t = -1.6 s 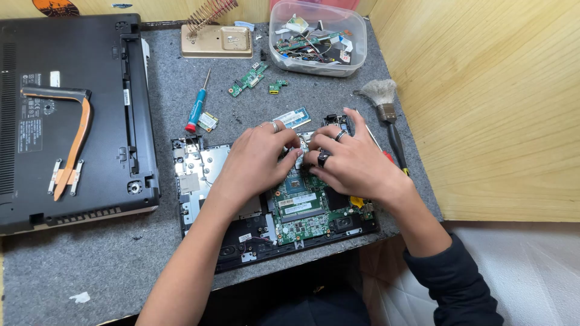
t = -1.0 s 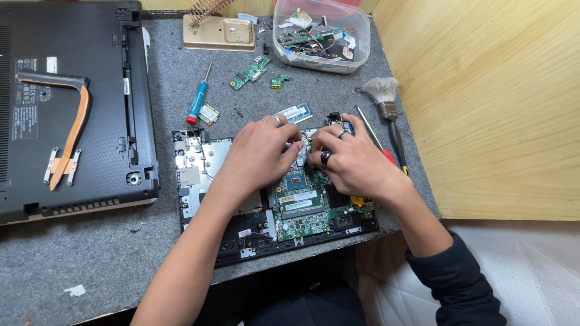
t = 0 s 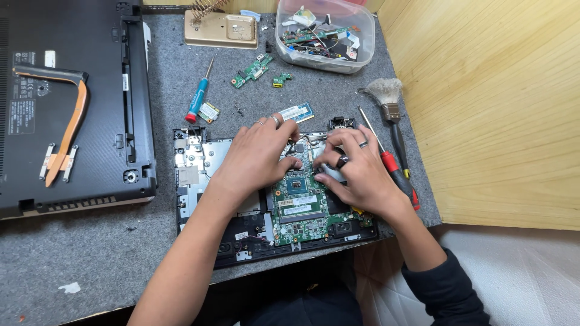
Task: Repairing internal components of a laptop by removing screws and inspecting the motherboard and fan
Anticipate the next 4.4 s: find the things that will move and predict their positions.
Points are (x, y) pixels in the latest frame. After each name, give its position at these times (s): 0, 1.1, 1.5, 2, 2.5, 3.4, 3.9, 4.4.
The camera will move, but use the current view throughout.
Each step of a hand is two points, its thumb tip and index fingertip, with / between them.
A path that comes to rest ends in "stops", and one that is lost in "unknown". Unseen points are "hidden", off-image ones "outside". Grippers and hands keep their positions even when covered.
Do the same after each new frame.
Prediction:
left hand: (295, 162)/(292, 140) (315, 168)/(317, 160) (310, 161)/(308, 156) (303, 175)/(305, 175) (304, 166)/(303, 170) (299, 169)/(305, 170) (297, 156)/(302, 158) (164, 211)/(180, 196)
right hand: (317, 176)/(319, 163) (329, 172)/(329, 162) (328, 172)/(325, 169) (329, 172)/(324, 168) (342, 165)/(336, 163) (347, 164)/(341, 163) (348, 162)/(342, 160) (354, 158)/(346, 154)

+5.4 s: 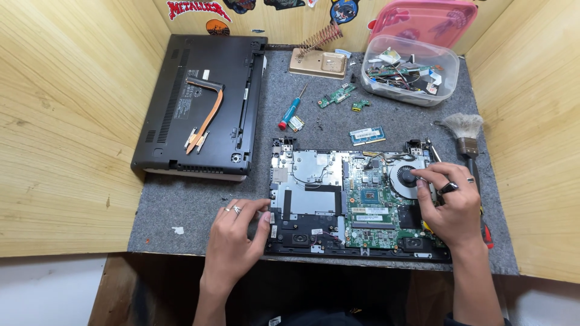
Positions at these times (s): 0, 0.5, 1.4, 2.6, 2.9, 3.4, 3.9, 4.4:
small wireless card with white label: (295, 123) (309, 134) (340, 159) (339, 167) stops
left hand: (267, 215)/(268, 204) (302, 127)/(296, 119) (335, 168)/(336, 154) (337, 176)/(333, 165) (335, 177)/(332, 165) (337, 177)/(340, 162) (338, 175)/(344, 157) (335, 177)/(335, 163)

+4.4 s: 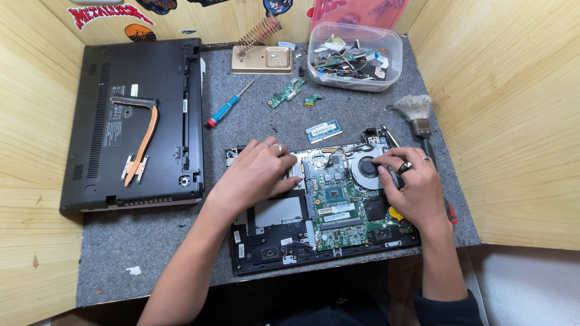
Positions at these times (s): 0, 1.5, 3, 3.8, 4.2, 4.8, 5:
left hand: (295, 181)/(293, 165) (302, 180)/(298, 165) (285, 178)/(281, 169) (286, 171)/(282, 165) (284, 173)/(278, 171) (281, 173)/(279, 169) (290, 178)/(284, 172)
right hand: (382, 166)/(377, 163) (376, 168)/(376, 149) (378, 168)/(376, 153) (366, 172)/(361, 158) (308, 181)/(299, 166) (314, 182)/(307, 170) (313, 182)/(306, 171)

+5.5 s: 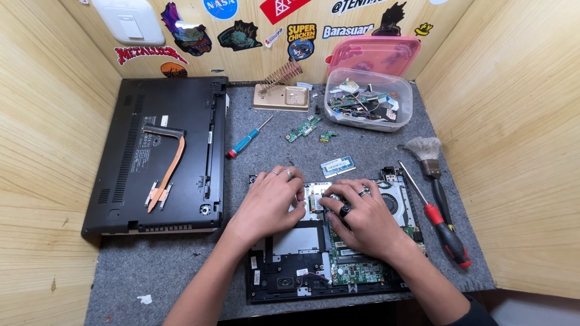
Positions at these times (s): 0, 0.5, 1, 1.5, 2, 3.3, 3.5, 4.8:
large red and black screwdriver: (433, 213) (433, 213) (433, 213) (433, 213) (436, 213) (405, 128) (411, 127) (396, 127)
left hand: (300, 204)/(294, 203) (296, 201)/(297, 190) (308, 209)/(309, 196) (310, 204)/(305, 193) (312, 205)/(306, 194) (359, 146)/(356, 146) (358, 138)/(358, 138) (321, 137)/(317, 130)
right hand: (327, 213)/(321, 202) (323, 209)/(317, 201) (421, 215)/(416, 202) (439, 248)/(449, 226) (443, 241)/(455, 229) (461, 110)/(431, 107) (469, 115)/(439, 109) (455, 118)/(433, 113)

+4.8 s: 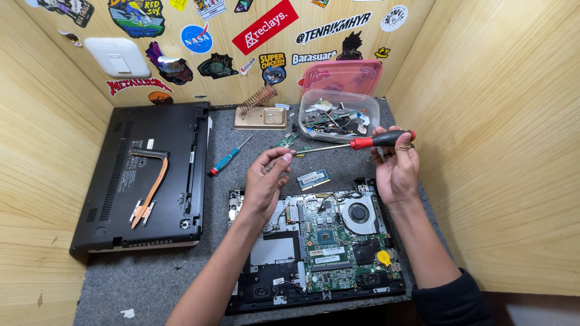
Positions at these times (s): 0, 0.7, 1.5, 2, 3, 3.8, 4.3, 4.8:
large red and black screwdriver: (360, 143) (357, 144) (349, 148) (356, 153) (358, 156) (341, 171) (341, 173) (349, 168)
tiny screw: (293, 153) (292, 154) (284, 158) (292, 160) (293, 186) (286, 206) (285, 205) (290, 205)
left hand: (290, 155)/(288, 149) (287, 156)/(291, 154) (279, 155)/(284, 158) (285, 159)/(291, 159) (274, 186)/(273, 176) (284, 224)/(280, 188) (273, 215)/(278, 196) (275, 216)/(280, 212)
right hand: (410, 132)/(393, 129) (408, 133)/(393, 130) (382, 146)/(378, 132) (353, 157)/(351, 145) (357, 155)/(353, 150) (337, 170)/(336, 167) (337, 171)/(335, 169) (348, 164)/(344, 163)

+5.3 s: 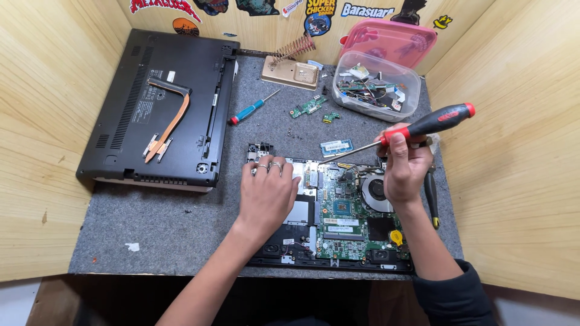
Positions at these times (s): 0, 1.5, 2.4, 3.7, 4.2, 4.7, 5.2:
large red and black screwdriver: (394, 138) (376, 148) (357, 155) (370, 146) (379, 143) stops
tiny screw: (318, 164) (310, 169) (302, 174) (300, 167) stops
left hand: (297, 179)/(287, 172) (303, 207)/(304, 188) (303, 209)/(303, 189) (293, 182)/(295, 171) (303, 169)/(300, 163) (299, 166)/(298, 164) (299, 166)/(300, 166)
right hand: (396, 132)/(388, 132) (373, 146)/(370, 144) (354, 154)/(356, 148) (370, 144)/(364, 141) (380, 139)/(371, 137) stops

